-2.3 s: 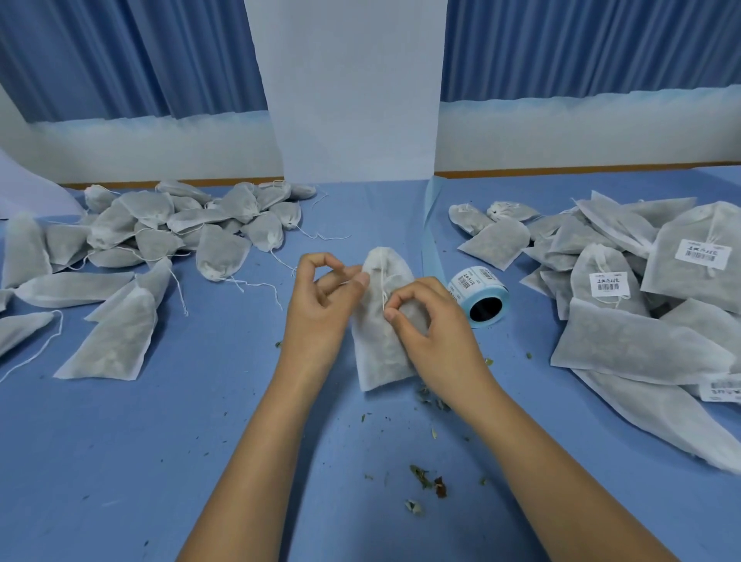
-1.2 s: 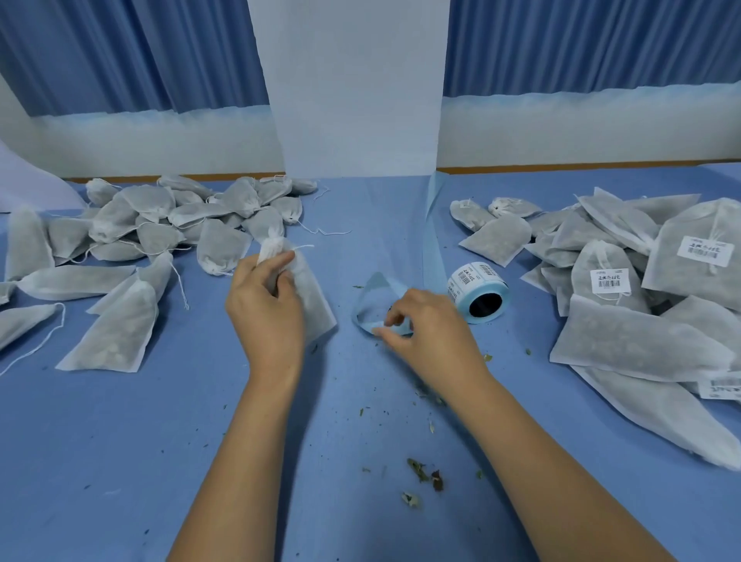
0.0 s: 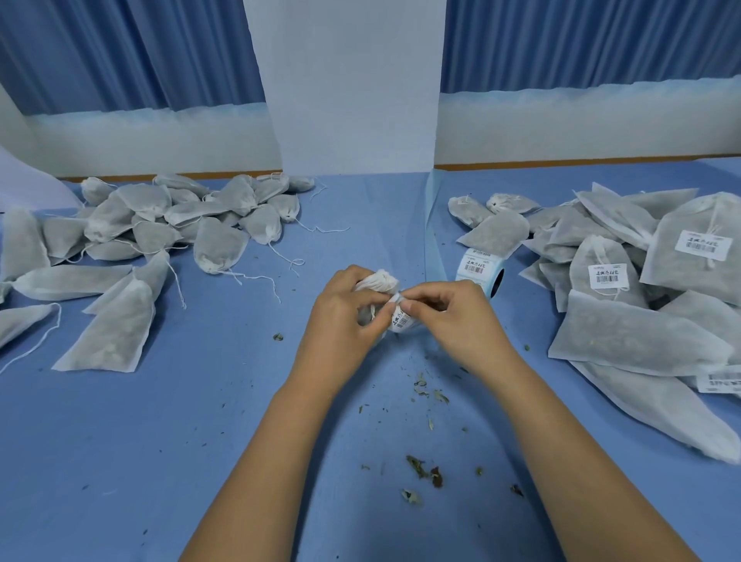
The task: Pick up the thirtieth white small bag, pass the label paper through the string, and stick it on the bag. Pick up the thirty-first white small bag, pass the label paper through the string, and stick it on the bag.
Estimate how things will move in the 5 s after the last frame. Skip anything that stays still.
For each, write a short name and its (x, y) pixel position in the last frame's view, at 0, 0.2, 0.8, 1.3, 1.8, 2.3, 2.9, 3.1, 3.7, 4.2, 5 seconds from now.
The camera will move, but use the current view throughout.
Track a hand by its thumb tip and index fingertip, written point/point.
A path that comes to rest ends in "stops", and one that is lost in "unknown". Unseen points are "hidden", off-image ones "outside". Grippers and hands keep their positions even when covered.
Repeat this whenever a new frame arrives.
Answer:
white drawstring bag: (375, 290) (377, 291) (326, 307) (381, 357) (396, 346) (404, 357) (433, 337) (485, 332) (666, 199) (736, 245) (736, 245)
white barcode label: (396, 308) (396, 310) (317, 267) (399, 313) (413, 279) (390, 311) (456, 297) (539, 292) outside outside hidden
white barcode label: hidden hidden (416, 310) (428, 298) (440, 286) stops
left hand: (393, 302)/(396, 298) (397, 304)/(400, 299) (304, 276)/(312, 300) (384, 303)/(397, 316) (385, 317)/(402, 292) (403, 335)/(404, 282) (440, 270)/(429, 245) (506, 261)/(491, 242) (681, 222)/(596, 225) (499, 273)/(535, 268) (168, 321)/(143, 320)
right hand: (399, 302)/(390, 299) (402, 301)/(404, 308) (422, 292)/(429, 296) (397, 301)/(396, 300) (424, 279)/(423, 267) (394, 309)/(399, 306) (453, 288)/(462, 301) (518, 300)/(512, 299) (702, 238)/(682, 242) (487, 296)/(481, 293) (316, 345)/(300, 355)

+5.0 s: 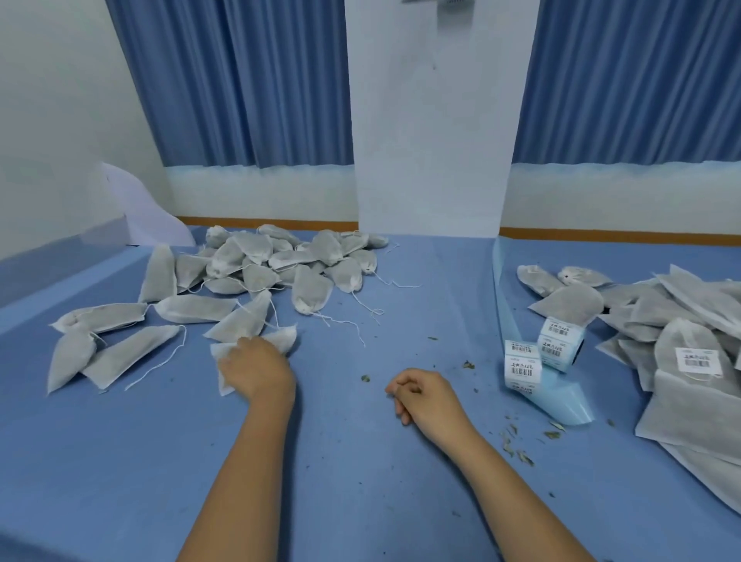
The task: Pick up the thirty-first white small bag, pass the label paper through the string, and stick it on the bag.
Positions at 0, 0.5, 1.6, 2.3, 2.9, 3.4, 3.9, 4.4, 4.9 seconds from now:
white drawstring bag: (255, 353) (482, 342) (505, 410) (519, 401) (512, 400) (524, 428) (503, 442) (507, 414) (505, 385)
left hand: (272, 352)/(252, 348) (453, 344)/(461, 336) (508, 364)/(518, 372) (515, 372)/(522, 370) (498, 346)/(505, 357) (498, 351)/(510, 358) (506, 366)/(513, 365) (468, 353)/(461, 375) (451, 330)/(462, 351)
right hand: (402, 390)/(390, 398) (471, 343)/(461, 329) (544, 332)/(542, 336) (525, 343)/(523, 347) (503, 351)/(509, 363) (503, 348)/(510, 350) (554, 335)/(546, 337) (498, 358)/(498, 366) (486, 368)/(489, 373)

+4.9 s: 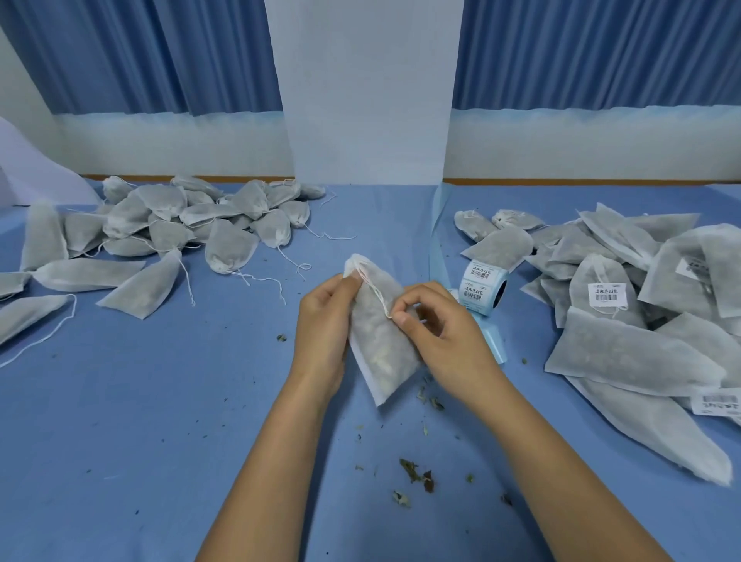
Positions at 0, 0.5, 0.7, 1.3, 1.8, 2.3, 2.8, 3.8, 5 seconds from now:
white drawstring bag: (380, 334) (366, 320) (370, 325) (381, 311) (373, 313) (373, 300) (390, 300) (398, 357) (398, 339)
label roll with blue backing strip: (483, 287) (483, 287) (485, 284) (482, 272) (480, 282) (475, 289) (473, 289) (468, 297) (468, 297)
white barcode label: (443, 294) (443, 294) (444, 292) (419, 276) (405, 345) (400, 338) (412, 330) (420, 318) (401, 310)
white barcode label: (442, 311) (442, 311) (446, 306) (430, 300) (412, 371) (409, 364) (425, 354) hidden hidden
left hand: (358, 278)/(366, 300) (362, 299)/(374, 292) (376, 302)/(381, 295) (388, 293)/(396, 283) (377, 301)/(386, 293) (386, 304)/(396, 293) (410, 315)/(416, 303) (405, 304)/(414, 302) (392, 324)/(407, 276)
right hand: (393, 317)/(391, 321) (471, 293)/(476, 314) (440, 336)/(442, 330) (442, 290)/(440, 293) (418, 334)/(426, 350) (405, 357)/(408, 354) (418, 315)/(409, 317) (432, 297)/(431, 304) (421, 310)/(415, 313)

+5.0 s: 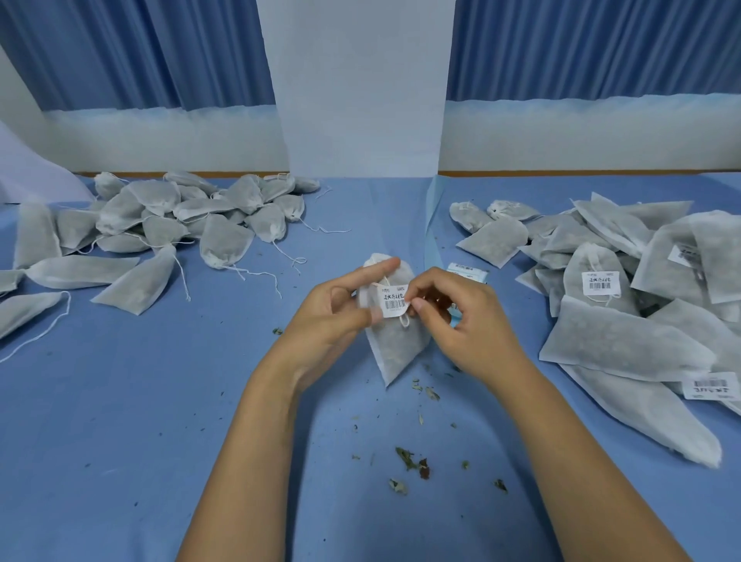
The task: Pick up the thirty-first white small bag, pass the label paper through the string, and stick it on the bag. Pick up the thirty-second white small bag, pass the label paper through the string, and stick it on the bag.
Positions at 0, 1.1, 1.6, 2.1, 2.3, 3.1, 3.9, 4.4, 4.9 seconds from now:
white drawstring bag: (394, 330) (422, 310) (553, 208) (475, 235) stops
white drawstring bag: (225, 241) (225, 241) (225, 241) (225, 241) (225, 241) (217, 239) (350, 306) (375, 333) (389, 349)
white barcode label: (395, 300) (438, 278) (605, 161) hidden hidden hidden hidden hidden hidden
left hand: (386, 315)/(401, 267) (426, 253)/(428, 258) (591, 233)/(529, 219) (459, 255)/(494, 255) (335, 274)/(364, 272) (216, 279)/(217, 271) (382, 290)/(381, 297) (375, 282)/(386, 281) (404, 299)/(402, 308)
right hand: (415, 300)/(409, 303) (441, 282)/(448, 289) (606, 244)/(588, 248) (451, 264)/(447, 257) (329, 297)/(312, 293) (293, 322)/(279, 323) (433, 271)/(427, 277) (387, 300)/(384, 306) (421, 274)/(420, 276)

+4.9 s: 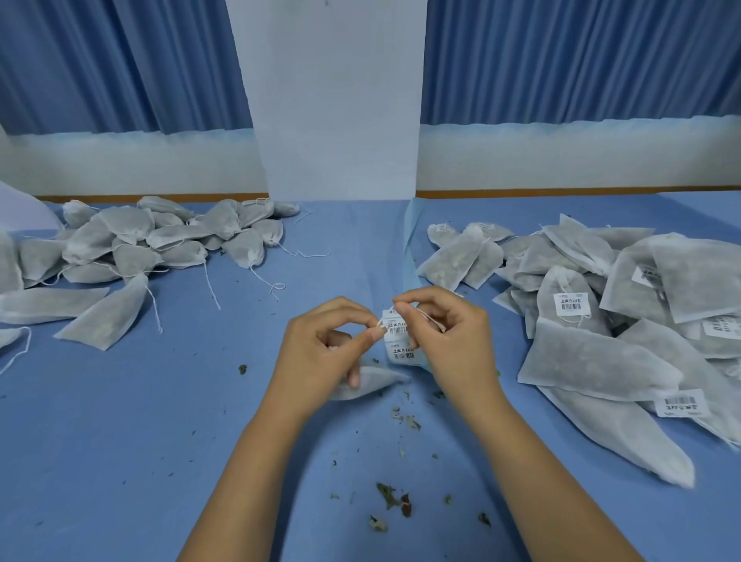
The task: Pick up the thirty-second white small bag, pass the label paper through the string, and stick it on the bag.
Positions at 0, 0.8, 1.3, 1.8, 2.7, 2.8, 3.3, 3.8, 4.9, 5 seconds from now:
white drawstring bag: (366, 381) (369, 389) (368, 386) (376, 392) (352, 362) (357, 353) (333, 332) (357, 313) (368, 320) (366, 319)
white barcode label: (396, 328) (396, 328) (396, 328) (396, 328) (397, 328) (397, 328) (397, 329) (386, 337) stops
left hand: (380, 329)/(378, 339) (375, 318)/(376, 339) (368, 318)/(376, 336) (389, 365)/(392, 341) (314, 296)/(310, 293) (333, 292)/(312, 283) (324, 316)/(343, 312) (382, 339)/(375, 317) (388, 345)/(388, 335) (383, 338)/(387, 334)
right hand: (397, 303)/(395, 305) (377, 316)/(378, 325) (382, 313)/(382, 319) (455, 282)/(447, 286) (355, 350)/(356, 359) (362, 340)/(364, 345) (399, 324)/(405, 337) (399, 341)/(383, 343) (383, 336)/(390, 330) (383, 339)/(388, 329)

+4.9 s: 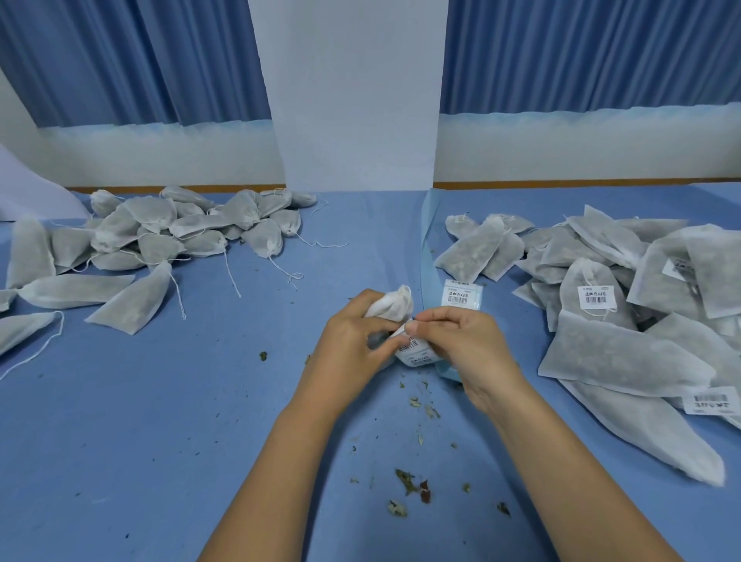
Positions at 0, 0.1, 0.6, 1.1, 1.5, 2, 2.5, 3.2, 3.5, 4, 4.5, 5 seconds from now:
white drawstring bag: (389, 309) (387, 308) (329, 313) (387, 369) (388, 354) (414, 407) (401, 397) (405, 342) (426, 319) (505, 278) (538, 235) (538, 235)
white barcode label: (404, 334) (404, 329) (309, 274) (399, 337) (438, 297) (391, 334) (382, 354) (399, 327) (433, 299) (539, 274) hidden hidden
left hand: (408, 335)/(408, 325) (403, 328)/(407, 324) (304, 276)/(321, 292) (402, 321)/(402, 324) (383, 318)/(391, 306) (425, 376)/(439, 341) (401, 382)/(417, 328) (396, 312)/(354, 243) (411, 289)/(393, 266) (518, 271)/(485, 266) (483, 281)/(493, 282) (204, 329)/(185, 318)
right hand: (404, 326)/(410, 319) (404, 328)/(409, 318) (422, 328)/(430, 320) (401, 314)/(404, 319) (452, 278)/(456, 278) (400, 313)/(407, 325) (390, 354)/(385, 343) (395, 322)/(402, 306) (436, 317)/(446, 289) (543, 328)/(536, 327) (460, 300)/(439, 294) (260, 353)/(277, 322)

